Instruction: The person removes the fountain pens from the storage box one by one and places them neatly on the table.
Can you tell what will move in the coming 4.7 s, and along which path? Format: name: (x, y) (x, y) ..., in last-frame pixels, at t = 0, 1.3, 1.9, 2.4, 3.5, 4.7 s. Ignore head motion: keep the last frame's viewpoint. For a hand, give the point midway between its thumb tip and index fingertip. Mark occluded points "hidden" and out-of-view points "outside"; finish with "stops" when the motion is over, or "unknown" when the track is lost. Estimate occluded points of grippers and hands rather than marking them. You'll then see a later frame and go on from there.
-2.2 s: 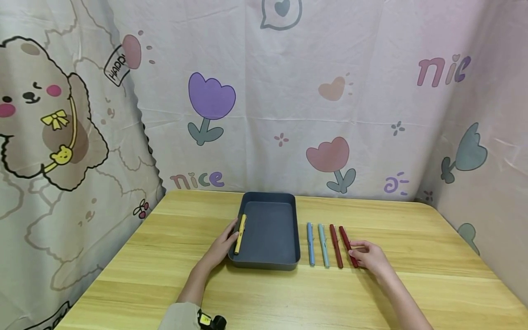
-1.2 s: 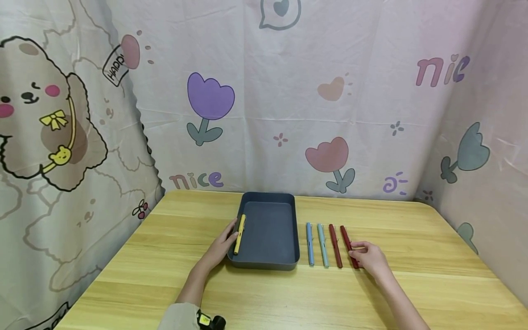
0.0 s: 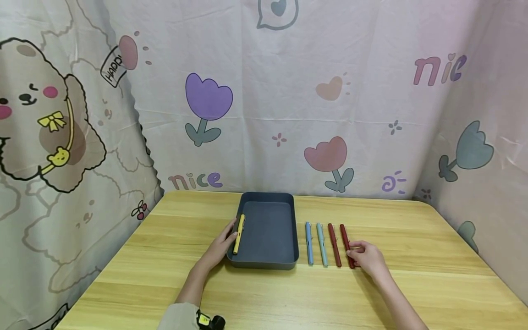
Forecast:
right hand: (347, 253) (346, 252) (347, 250) (337, 245) (269, 235) (235, 241)

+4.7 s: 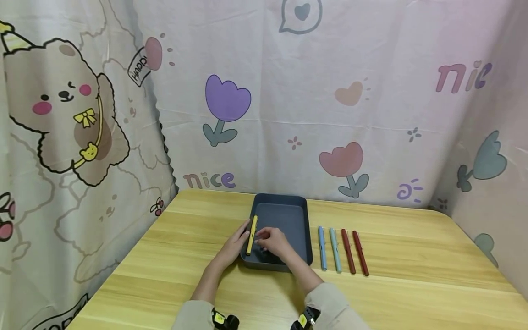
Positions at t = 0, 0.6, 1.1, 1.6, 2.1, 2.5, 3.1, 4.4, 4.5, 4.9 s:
yellow fountain pen: (252, 235) (253, 236) (258, 236) (263, 235) (265, 236) (269, 235) (275, 233) (305, 233) (308, 233) (321, 235)
right hand: (249, 242) (243, 243) (249, 243) (253, 245) (255, 245) (261, 242) (267, 239) (300, 239) (302, 240) (316, 241)

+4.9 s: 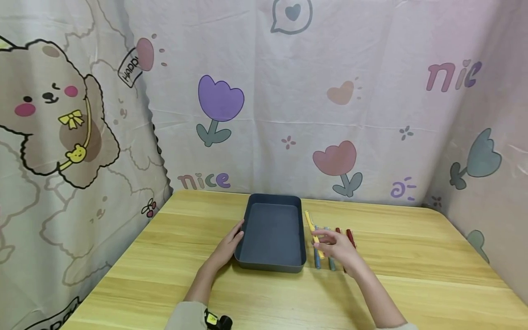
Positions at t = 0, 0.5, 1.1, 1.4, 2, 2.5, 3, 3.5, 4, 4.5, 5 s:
yellow fountain pen: (314, 234) (327, 238) (344, 237) (351, 238) (361, 239) (363, 241) (366, 245) (368, 247) stops
right hand: (309, 241) (323, 244) (339, 243) (348, 243) (356, 244) (359, 246) (362, 250) (365, 252) stops

